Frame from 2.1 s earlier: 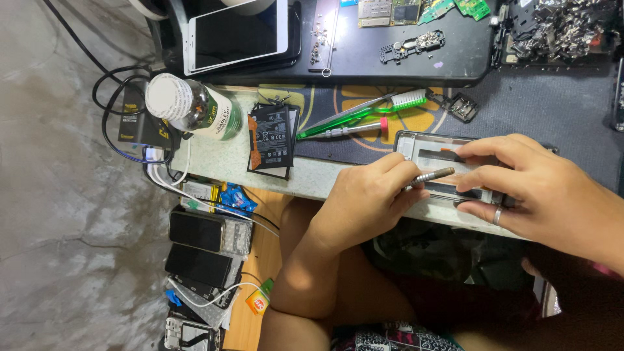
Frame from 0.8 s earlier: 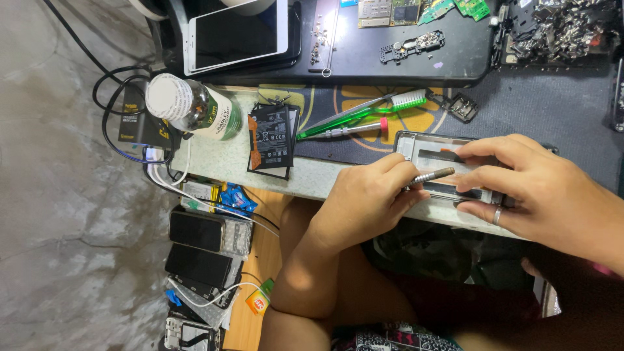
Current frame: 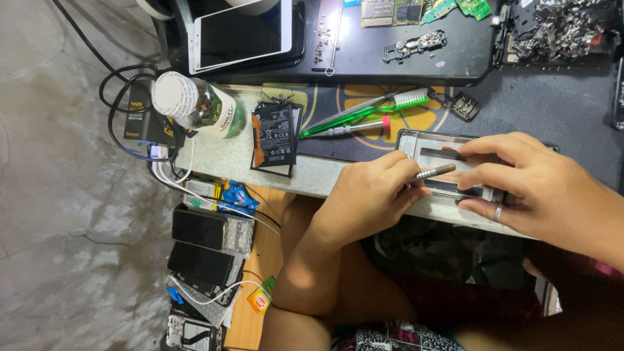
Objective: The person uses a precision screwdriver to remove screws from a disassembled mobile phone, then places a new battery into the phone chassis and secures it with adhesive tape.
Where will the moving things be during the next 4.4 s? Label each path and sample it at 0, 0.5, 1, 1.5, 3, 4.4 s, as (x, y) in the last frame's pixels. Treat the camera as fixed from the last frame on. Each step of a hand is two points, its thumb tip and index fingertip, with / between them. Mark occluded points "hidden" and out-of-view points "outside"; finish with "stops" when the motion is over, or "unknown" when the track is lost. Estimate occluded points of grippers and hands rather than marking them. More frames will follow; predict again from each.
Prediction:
silver metal precision knife: (421, 175) (423, 175) (423, 176) (422, 175) (421, 177) (413, 190)

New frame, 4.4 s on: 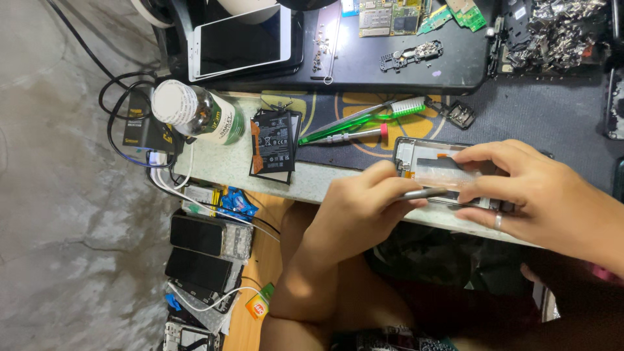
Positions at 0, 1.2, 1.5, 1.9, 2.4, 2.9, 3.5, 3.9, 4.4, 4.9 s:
silver metal precision knife: (411, 195) (327, 152) (330, 152) (349, 173) (410, 165) (405, 148) (410, 155) (415, 155) (417, 153) (409, 148)
opened phone chassis: (471, 178) (458, 177) (458, 177) (465, 175) (467, 172) (473, 172) (473, 172) (474, 172) stops
left hand: (426, 202)/(420, 186) (312, 159)/(328, 144) (318, 159)/(334, 148) (384, 187)/(401, 176) (418, 196)/(434, 191) (423, 182)/(429, 175) (422, 175)/(427, 175) (428, 177)/(427, 179) (426, 175)/(427, 177) (421, 172)/(424, 175)
right hand: (466, 218)/(462, 193) (461, 180)/(455, 162) (445, 186)/(445, 150) (457, 169)/(453, 145) (483, 206)/(456, 191) (464, 198)/(454, 173) (481, 200)/(453, 166) (482, 203)/(448, 169) (481, 202)/(449, 170) (471, 205)/(439, 184)

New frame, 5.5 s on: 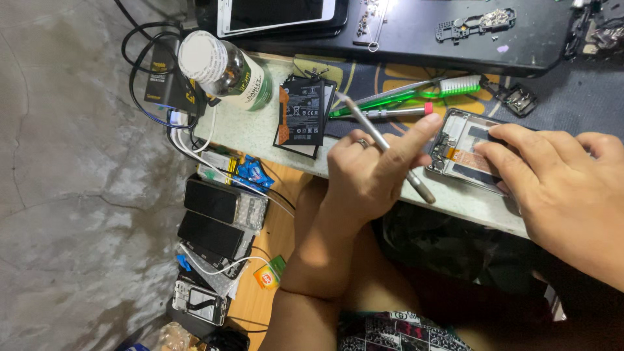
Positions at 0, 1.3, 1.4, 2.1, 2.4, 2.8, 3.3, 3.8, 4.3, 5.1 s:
silver metal precision knife: (384, 146) (409, 79) stops
black battery with orange pull tab: (302, 113) (302, 113) (302, 113) (302, 113) (301, 108) (299, 106) (503, 118) (529, 144) stops
opened phone chassis: (507, 156) (529, 162) stops
left hand: (430, 150)/(434, 114) (436, 82)/(436, 60) (436, 80)/(434, 60) (317, 88)/(304, 83) (326, 126)/(288, 101) (314, 122)/(278, 88) (472, 168)/(477, 121) (497, 180)/(537, 145) (491, 176)/(543, 146) (515, 182)/(479, 139)
right hand: (507, 184)/(485, 143) (496, 210)/(478, 175) (497, 208)/(479, 173) (492, 204)/(475, 177) (489, 208)/(474, 176) (490, 210)/(467, 175) (486, 210)/(492, 153) (559, 149)/(541, 119) (569, 151)/(538, 119) (580, 160)/(559, 107)

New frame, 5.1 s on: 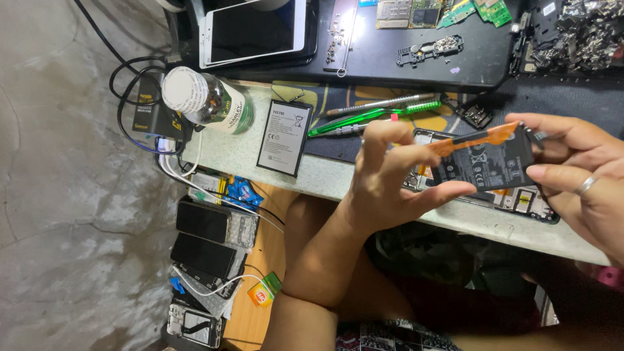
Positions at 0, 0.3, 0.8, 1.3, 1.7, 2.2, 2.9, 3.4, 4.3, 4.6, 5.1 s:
black battery with orange pull tab: (484, 159) (481, 148) (484, 145) (498, 135) (566, 127) (517, 175) (498, 169) (484, 172) (470, 171) stops
opened phone chassis: (483, 191) (481, 183) (483, 184) (486, 179) (485, 174) (482, 173) (474, 170) (473, 173) (479, 173) stops
left hand: (472, 195)/(434, 159) (475, 206)/(450, 188) (470, 210)/(457, 197) (442, 209)/(458, 196) (440, 207)/(453, 195) (442, 206)/(445, 200) (446, 201)/(437, 204) (451, 205)/(437, 207) (453, 208)/(443, 206) (456, 209)/(455, 194) (455, 203)/(460, 183)
right hand: (535, 169)/(512, 122) (524, 160)/(518, 113) (510, 170)/(524, 100) (524, 173)/(554, 103) (571, 192)/(580, 138) (544, 211)/(556, 150) (519, 205)/(548, 134) (499, 209)/(529, 140) (484, 205)/(501, 142) (483, 205)/(502, 143) (525, 174)/(519, 134)

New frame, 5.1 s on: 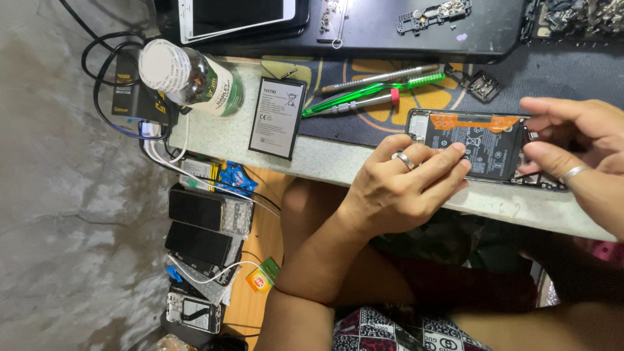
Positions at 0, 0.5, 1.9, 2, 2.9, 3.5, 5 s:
left hand: (459, 181)/(464, 160) (466, 182)/(459, 165) (479, 188)/(456, 178) (477, 186)/(454, 179) (478, 185)/(457, 177) (479, 185)/(458, 179) (459, 169)/(453, 163)
right hand: (531, 147)/(526, 105) (547, 140)/(543, 111) (521, 175)/(525, 157) (518, 175)/(522, 157) (525, 181)/(515, 161) (510, 199)/(509, 163) (495, 186)/(503, 160)

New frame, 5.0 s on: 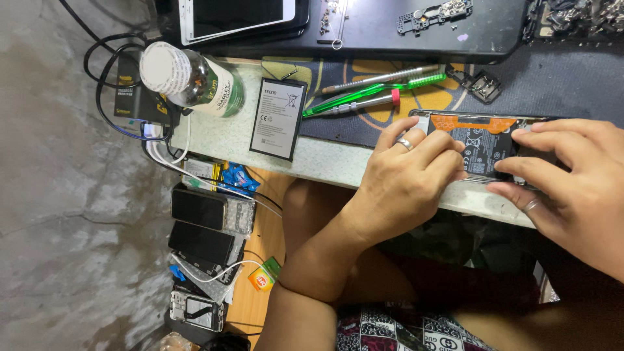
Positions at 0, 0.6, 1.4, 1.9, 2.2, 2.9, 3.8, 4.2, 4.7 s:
small black loudspeaker module: hidden hidden hidden hidden hidden hidden (492, 119) (422, 143) (414, 143)
left hand: (461, 171)/(455, 164) (451, 163)/(466, 160) (347, 116)/(350, 103) (430, 171)/(427, 142) (430, 164)/(434, 143) (424, 158)/(423, 145) (419, 157)/(415, 147) (408, 149)/(403, 124) (401, 173)/(410, 161)
right hand: (497, 188)/(505, 161) (492, 180)/(497, 150) (488, 164)/(488, 153) (496, 169)/(492, 153) (553, 170)/(564, 142) (602, 153)/(600, 126) (515, 140)/(502, 119) (464, 158)/(447, 138) (464, 185)/(456, 145)

